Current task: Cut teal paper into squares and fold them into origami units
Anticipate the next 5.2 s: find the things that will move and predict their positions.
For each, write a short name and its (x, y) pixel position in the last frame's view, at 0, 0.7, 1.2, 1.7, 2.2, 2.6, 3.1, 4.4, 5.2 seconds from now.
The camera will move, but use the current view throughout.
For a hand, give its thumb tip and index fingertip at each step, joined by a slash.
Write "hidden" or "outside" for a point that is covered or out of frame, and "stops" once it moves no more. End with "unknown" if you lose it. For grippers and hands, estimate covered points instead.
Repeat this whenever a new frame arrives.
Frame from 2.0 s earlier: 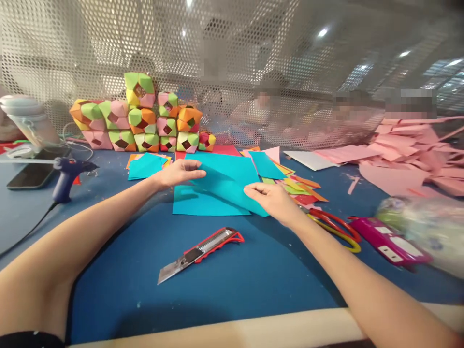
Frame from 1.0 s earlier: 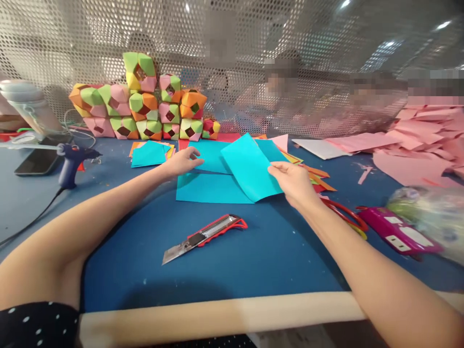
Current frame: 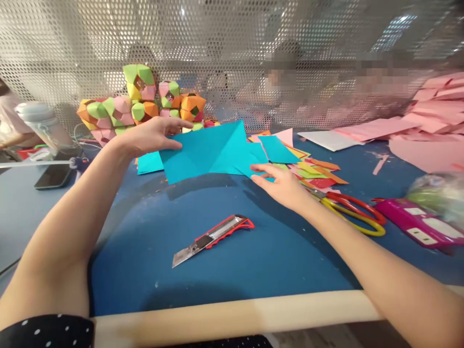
teal paper rectangle: (207, 153) (212, 162) (201, 162) (219, 161) (211, 158) stops
teal paper rectangle: (254, 162) (254, 162) (254, 162) (265, 151) (240, 179) (243, 181) (248, 180) (258, 180) (264, 186)
scissors with red and yellow handles: (341, 207) (341, 207) (341, 207) (341, 207) (341, 207) (339, 202) (318, 188) (292, 176) (299, 177)
left hand: (177, 140)/(184, 125) (192, 149)/(191, 136) (180, 153)/(181, 145) (217, 162)/(216, 158) (219, 174)/(214, 162) (222, 168)/(221, 167) (224, 168)/(218, 168) (235, 178)/(217, 181) (243, 180)/(240, 180)
right hand: (252, 177)/(247, 170) (260, 179)/(261, 172) (256, 179)/(260, 175) (275, 160)/(269, 168) (287, 182)/(279, 182) (339, 199)/(332, 193) (317, 196)/(310, 173) (292, 183)/(300, 154) (302, 186)/(313, 158)

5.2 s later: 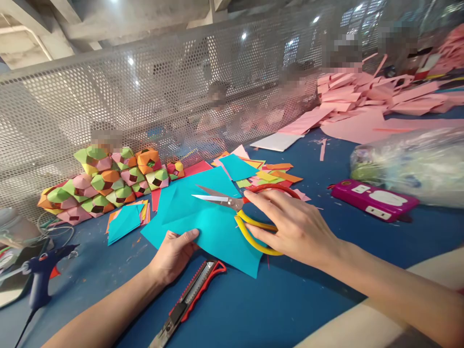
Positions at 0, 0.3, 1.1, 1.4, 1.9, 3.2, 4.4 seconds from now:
scissors with red and yellow handles: (245, 210) (246, 210) (247, 211) (245, 211) (244, 211) (237, 212) (277, 190)
left hand: (200, 229)/(201, 228) (201, 230)/(203, 227) (201, 230)/(204, 229) (203, 230)/(206, 232) (203, 232)/(207, 229) (207, 235)/(210, 235) (205, 232)/(207, 225)
right hand: (251, 218)/(243, 193) (253, 219)/(244, 195) (252, 223)/(245, 198) (249, 222)/(244, 197) (248, 222)/(242, 197) (242, 221)/(234, 196) (276, 192)/(276, 181)

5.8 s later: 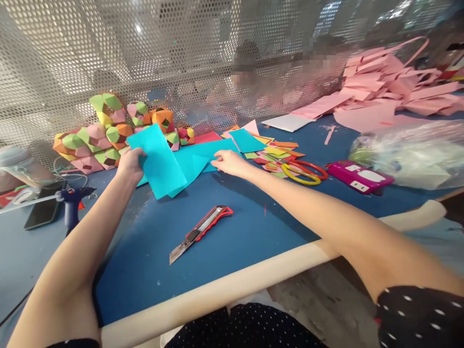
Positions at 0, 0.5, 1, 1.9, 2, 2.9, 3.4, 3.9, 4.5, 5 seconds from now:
teal paper rectangle: (190, 168) (176, 160) (190, 143) (210, 163) (211, 164) (207, 169) (207, 172) (207, 173) (206, 172) (199, 169)
teal paper rectangle: (157, 161) (155, 172) (152, 183) stops
left hand: (148, 154)/(138, 151) (148, 162)/(145, 158) (158, 159)/(154, 151) (195, 190)/(200, 175) (197, 186)/(200, 173) (185, 176)/(191, 176) (202, 194)/(206, 193) (201, 194)/(204, 197) (211, 195)/(211, 195) (229, 210)/(223, 196)
right hand: (212, 164)/(212, 159) (197, 153)/(195, 142) (208, 142)/(206, 129) (228, 178)/(223, 182) (229, 179)/(222, 183) (225, 184)/(218, 186) (228, 182)/(218, 185) (228, 182)/(224, 188) (226, 185)/(224, 192) (225, 179)/(215, 183)

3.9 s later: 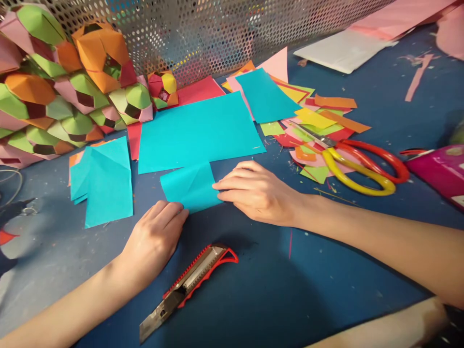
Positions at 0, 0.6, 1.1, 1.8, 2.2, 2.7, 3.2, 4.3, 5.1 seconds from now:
teal paper rectangle: (191, 189) (190, 188) (185, 193) (173, 192) (170, 201) (172, 198) (170, 200) stops
left hand: (183, 221)/(189, 219) (198, 227)/(200, 217) (229, 264)/(219, 217) (229, 264)/(210, 225) (231, 267)/(214, 221) (230, 267)/(212, 225) (230, 268)/(214, 221) (227, 266)/(215, 223) (225, 266)/(214, 224)
right hand: (228, 195)/(220, 203) (224, 201)/(221, 206) (223, 197)/(205, 201) (193, 222)/(167, 207) (179, 223)/(160, 197) (194, 227)/(170, 192) (185, 226)/(166, 196) (174, 229)/(155, 203) (192, 213)/(176, 181)

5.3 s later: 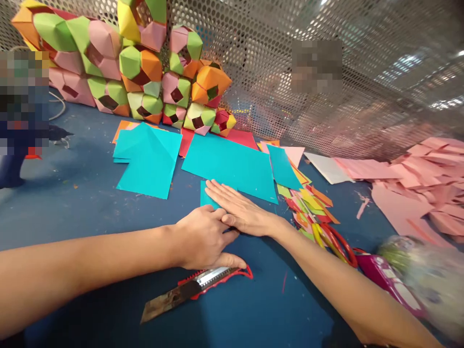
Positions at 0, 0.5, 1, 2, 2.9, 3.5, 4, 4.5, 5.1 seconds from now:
teal paper rectangle: (215, 197) (215, 197) (223, 207) (217, 206) (218, 197) (228, 198) (234, 200) (244, 203) (253, 225)
left hand: (247, 271)/(230, 237) (245, 264)/(233, 236) (226, 196)/(226, 185) (225, 210)/(220, 185) (209, 189)/(203, 176) (218, 187)/(215, 183) (245, 207)/(233, 191) (249, 205)/(240, 195) (261, 207)/(250, 201)
right hand: (222, 224)/(202, 191) (220, 208)/(203, 187) (231, 206)/(223, 184) (223, 209)/(218, 187) (233, 205)/(233, 184) (241, 196)/(242, 177) (251, 204)/(255, 210) (271, 195)/(266, 205) (265, 209)/(255, 199)

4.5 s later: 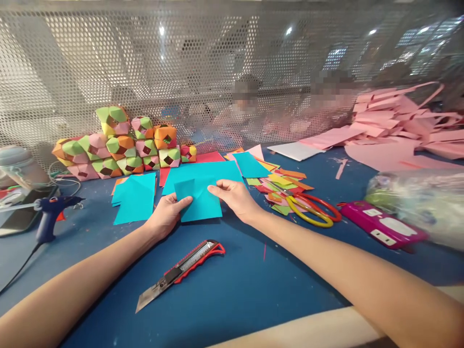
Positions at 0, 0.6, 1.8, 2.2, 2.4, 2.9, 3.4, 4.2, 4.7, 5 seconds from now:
teal paper rectangle: (199, 199) (204, 210) (208, 200) (202, 201) (209, 211) (190, 187) (205, 214) (203, 199) (197, 197) (202, 196)
left hand: (196, 198)/(198, 196) (199, 195)/(199, 195) (190, 184)/(184, 188) (198, 194)/(196, 198) (204, 200)/(203, 204) (172, 168)/(167, 168) (196, 206)/(203, 201) (193, 198)/(191, 192) unknown
right hand: (208, 186)/(220, 196) (201, 195)/(203, 194) (223, 181)/(219, 180) (209, 191)/(205, 188) (207, 197)/(209, 203) (238, 160)/(237, 168) (202, 204)/(202, 197) (213, 189)/(216, 190) (192, 222)/(189, 188) (202, 206)/(192, 184)

